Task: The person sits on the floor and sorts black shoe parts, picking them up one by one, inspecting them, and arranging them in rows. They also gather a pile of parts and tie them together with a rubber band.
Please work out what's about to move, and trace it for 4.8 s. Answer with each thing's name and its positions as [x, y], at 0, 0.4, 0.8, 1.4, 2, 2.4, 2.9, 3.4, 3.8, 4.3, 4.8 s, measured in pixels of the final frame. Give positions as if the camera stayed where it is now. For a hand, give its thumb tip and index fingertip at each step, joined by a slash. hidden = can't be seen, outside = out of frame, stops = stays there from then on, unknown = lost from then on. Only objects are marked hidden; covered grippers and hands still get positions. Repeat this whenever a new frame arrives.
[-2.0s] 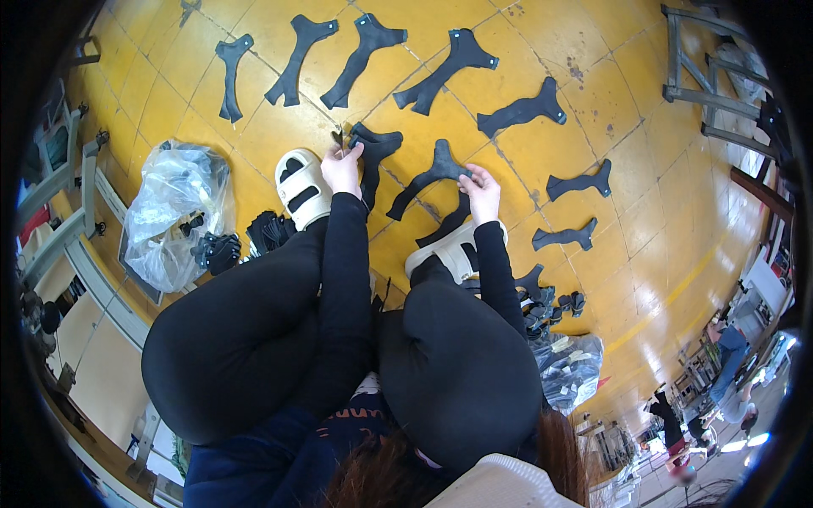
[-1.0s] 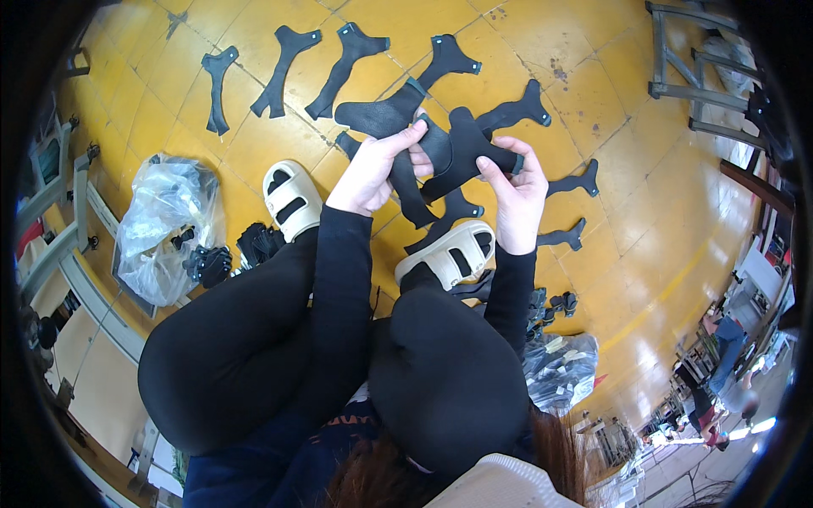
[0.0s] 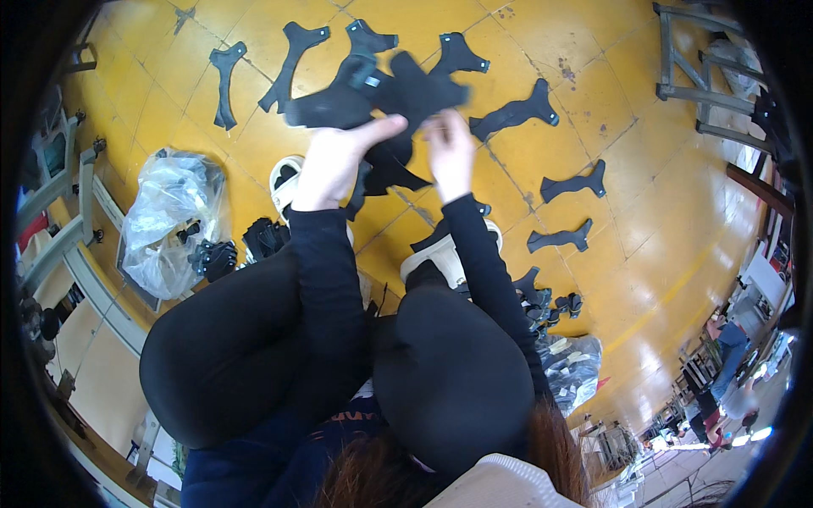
black Y-shaped leather shoe part: [340, 107] [275, 122] [328, 143] [307, 124] [523, 236] [593, 245] [480, 158] [472, 85] [685, 160] [681, 336] [647, 331]
black Y-shaped leather shoe part: [417, 97] [320, 116] [371, 143] [505, 207] [551, 297] [546, 245] [496, 275] [494, 294] stops
black shoe part with white backing: hidden hidden [504, 328] [504, 328] [504, 328] [504, 328] [504, 328] [496, 321] [526, 347] [592, 367] [598, 343]
left hand: [387, 125]/[379, 113] [312, 127]/[302, 123] [362, 152]/[360, 144] [331, 125]/[333, 117] [535, 265]/[552, 251] [538, 282]/[568, 240] [495, 170]/[497, 165] [488, 90]/[486, 90] [695, 166]/[677, 156] [669, 359]/[668, 322] [629, 360]/[636, 320]
right hand: [425, 131]/[428, 116] [381, 182]/[378, 176] [414, 198]/[419, 186] [495, 248]/[506, 245] [541, 315]/[542, 316] [548, 291]/[544, 297] [493, 289]/[494, 289] [482, 325]/[474, 329] [518, 347]/[515, 347] [607, 378]/[638, 362] [608, 371]/[636, 349]

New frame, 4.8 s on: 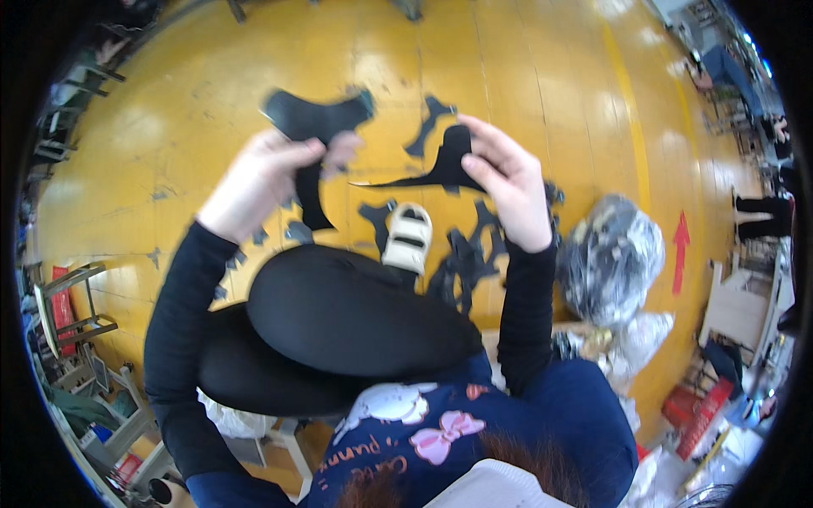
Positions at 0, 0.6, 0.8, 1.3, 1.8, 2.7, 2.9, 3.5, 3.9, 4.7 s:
black Y-shaped leather shoe part: [314, 124] [269, 140] [271, 140] [270, 141] [290, 130] [254, 127] [256, 121] [232, 129] [246, 135] [254, 139]
black shoe part with white backing: [448, 168] [499, 244] stops
black Y-shaped leather shoe part: [484, 218] [484, 218] [484, 218] [482, 218] [486, 188] [278, 111] [300, 98] [495, 267] [495, 269] hidden
left hand: [312, 143]/[336, 128] [267, 144]/[274, 149] [268, 143]/[272, 150] [268, 147]/[278, 148] [278, 127]/[318, 122] [302, 186]/[304, 129] [298, 173]/[312, 131] [233, 131]/[253, 121] [246, 141]/[258, 137] [256, 148]/[265, 152]
right hand: [468, 167]/[463, 129] [484, 276]/[483, 269] [479, 254]/[482, 245] [485, 225]/[488, 228] [490, 196]/[489, 200] [320, 127]/[335, 125] [344, 109]/[359, 118] [492, 272]/[504, 269] [454, 254]/[467, 238] [456, 260]/[464, 247]

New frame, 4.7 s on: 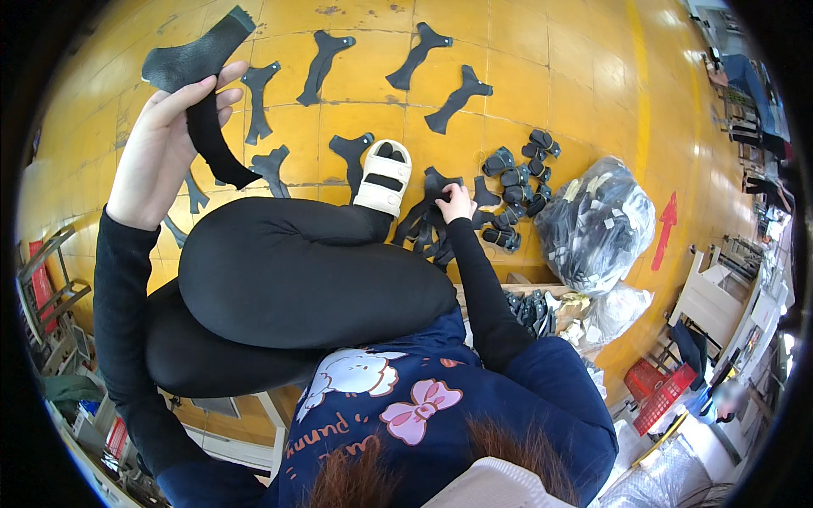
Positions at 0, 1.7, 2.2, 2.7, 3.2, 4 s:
black Y-shaped leather shoe part: [198, 70] [99, 132] [45, 198] hidden hidden hidden
pile of loose black shoe parts: [427, 216] [417, 251] stops
left hand: [201, 81]/[213, 85] [203, 112]/[269, 44] [181, 84]/[266, 7] [214, 156]/[256, 19] [194, 112]/[232, 6] [86, 71]/outside
right hand: [437, 203]/[446, 190] [472, 205]/[477, 204] [554, 151]/[572, 145] outside outside outside

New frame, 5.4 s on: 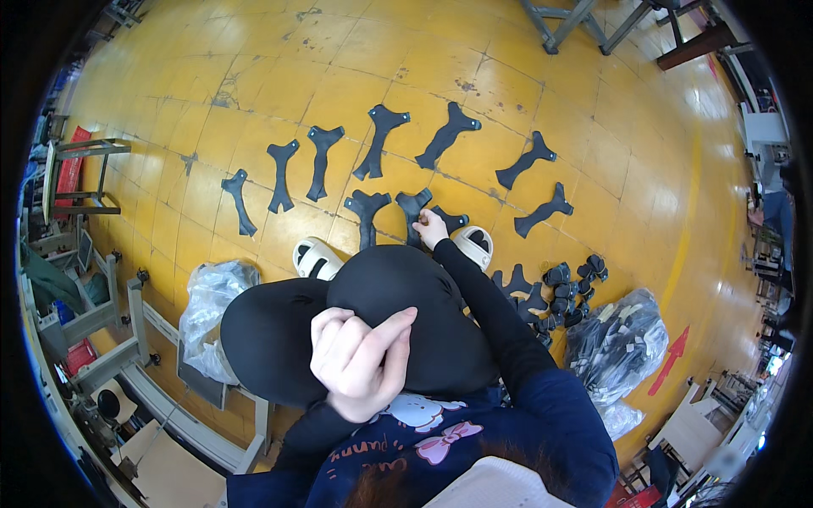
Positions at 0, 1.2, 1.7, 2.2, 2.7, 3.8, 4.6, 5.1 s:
pile of loose black shoe parts: [521, 297] [521, 297] [521, 297] [521, 297] [521, 297] [521, 297] [521, 297] [490, 307]
left hand: [397, 331]/[407, 317] [400, 382]/[412, 373] [290, 318]/[294, 289] [404, 300]/[391, 263] [432, 293]/[408, 279] [381, 305]/[381, 254] [329, 270]/[357, 226] [351, 261]/[382, 230]
right hand: [413, 223]/[419, 215] [448, 226]/[447, 214] [491, 189]/[491, 174] [639, 391]/[670, 399] [515, 489]/outside [593, 488]/[602, 503] [597, 278]/[602, 273] [490, 307]/[502, 287]

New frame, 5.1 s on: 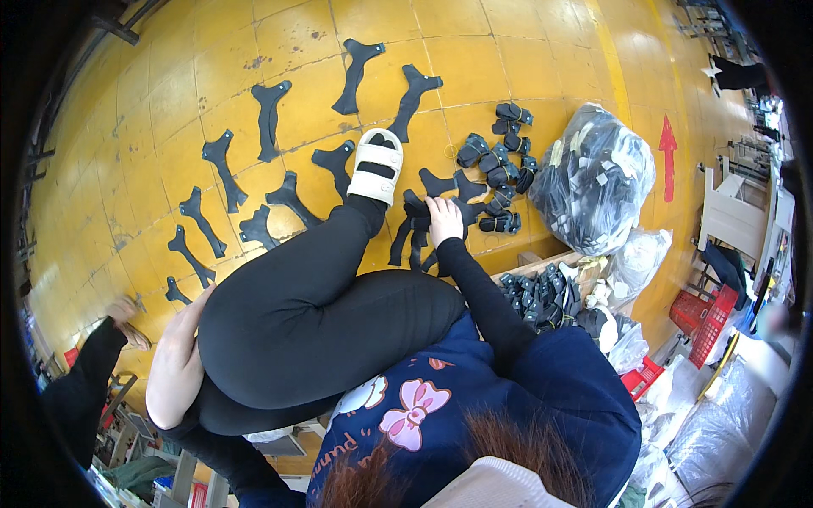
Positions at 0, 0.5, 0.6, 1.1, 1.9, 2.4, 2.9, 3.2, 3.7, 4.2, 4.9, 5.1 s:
pile of loose black shoe parts: [424, 229] [429, 228] [427, 220] [430, 215] [458, 229] stops
right hand: [433, 223]/[429, 198] [435, 216]/[441, 206] [439, 202]/[446, 193] [437, 201]/[446, 187] [477, 208]/[489, 192] [477, 231]/[506, 204] [475, 227]/[506, 204] [475, 228]/[505, 205] [477, 230]/[504, 205] [477, 210]/[505, 186] [481, 169]/[506, 150] [489, 141]/[500, 134]

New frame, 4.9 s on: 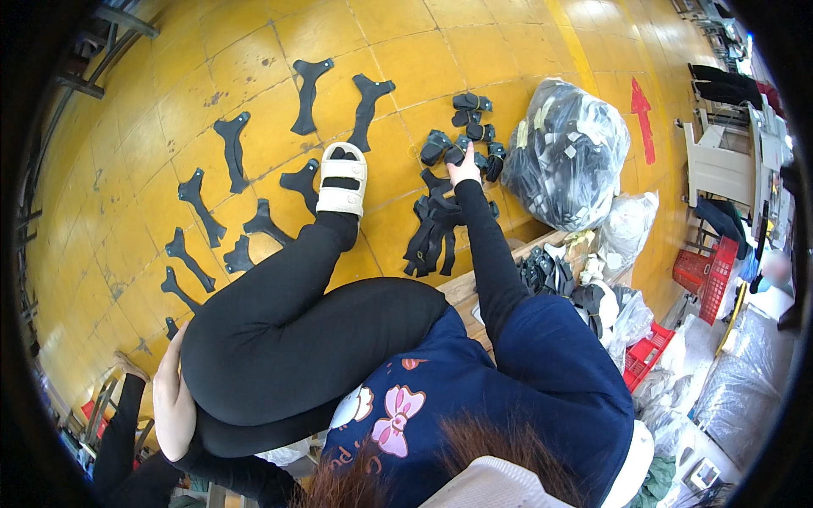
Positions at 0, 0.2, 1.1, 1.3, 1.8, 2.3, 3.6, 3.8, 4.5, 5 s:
rubber-banded bundle of black parts: [480, 210] [480, 210] [480, 210] [480, 210] [480, 210] [480, 210] [480, 210] [481, 212] [471, 230] [468, 230]
left hand: [186, 370]/[184, 336] [190, 370]/[189, 336] [184, 394]/[179, 365] [194, 393]/[192, 368] [200, 401]/[199, 376] [200, 405]/[195, 381] [339, 234]/[335, 224] [343, 231]/[339, 221] [345, 230]/[342, 221] [322, 238]/[321, 227]
right hand: [447, 164]/[470, 140] [452, 134]/[462, 125] [424, 172]/[425, 154] [414, 190]/[414, 173] [465, 146]/[475, 140] [477, 137]/[487, 128] [469, 222]/[470, 224] [459, 214]/[459, 219] [466, 224]/[484, 224] [423, 221]/[440, 210]

